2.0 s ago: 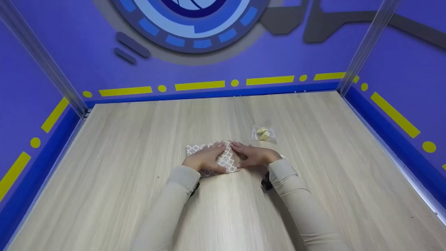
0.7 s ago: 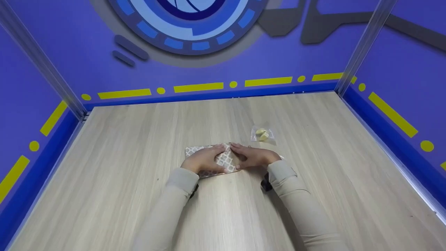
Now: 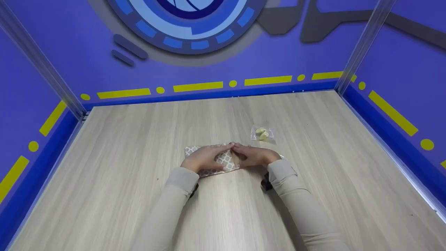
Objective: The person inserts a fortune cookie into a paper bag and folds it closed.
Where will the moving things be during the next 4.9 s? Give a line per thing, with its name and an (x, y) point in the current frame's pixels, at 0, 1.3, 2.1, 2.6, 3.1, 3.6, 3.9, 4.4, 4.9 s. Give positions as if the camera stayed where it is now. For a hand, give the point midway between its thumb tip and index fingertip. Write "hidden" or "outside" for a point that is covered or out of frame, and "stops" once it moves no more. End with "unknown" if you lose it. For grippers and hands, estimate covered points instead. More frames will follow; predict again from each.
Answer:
right hand: (237, 158) (235, 159) (235, 159) (236, 160) (237, 160) (240, 157) (245, 150) (259, 134) (274, 127)

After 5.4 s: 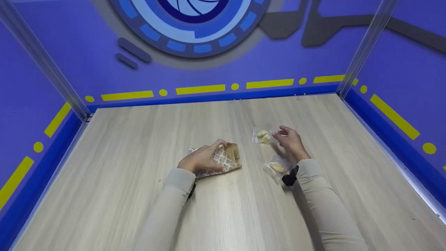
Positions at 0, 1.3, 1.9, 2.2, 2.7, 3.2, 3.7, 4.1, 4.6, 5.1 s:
wrapped fortune cookie: (263, 137) (264, 137) (263, 136) (263, 136) (262, 136) (258, 136) (253, 139) (249, 143) (243, 147) (240, 151)
right hand: (279, 133) (277, 137) (277, 138) (277, 138) (276, 137) (273, 137) (268, 139) (262, 142) (257, 145) (253, 147)

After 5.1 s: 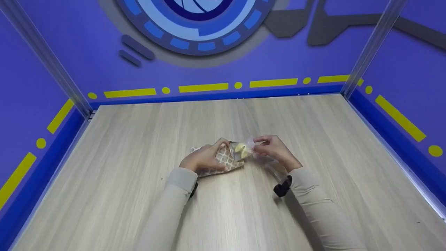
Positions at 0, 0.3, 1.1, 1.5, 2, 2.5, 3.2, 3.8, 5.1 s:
right hand: (256, 147) (253, 149) (246, 153) (242, 153) (238, 154) (235, 155) (237, 150) (241, 140) (234, 138)

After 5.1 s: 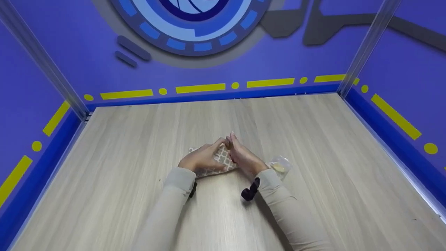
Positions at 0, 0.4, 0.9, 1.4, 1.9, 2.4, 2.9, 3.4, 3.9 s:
right hand: (231, 138) (233, 140) (237, 140) (244, 139) (253, 139) (264, 141) (272, 146) (277, 153) (280, 157)

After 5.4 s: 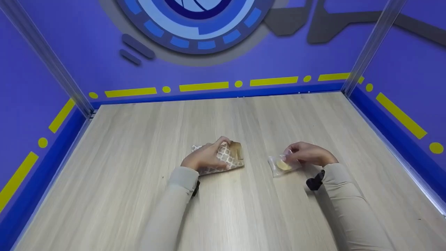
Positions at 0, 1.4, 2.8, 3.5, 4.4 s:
wrapped fortune cookie: (283, 165) (280, 152) (263, 143) (253, 144) (250, 147)
right hand: (287, 161) (288, 149) (275, 141) (267, 143) (262, 144)

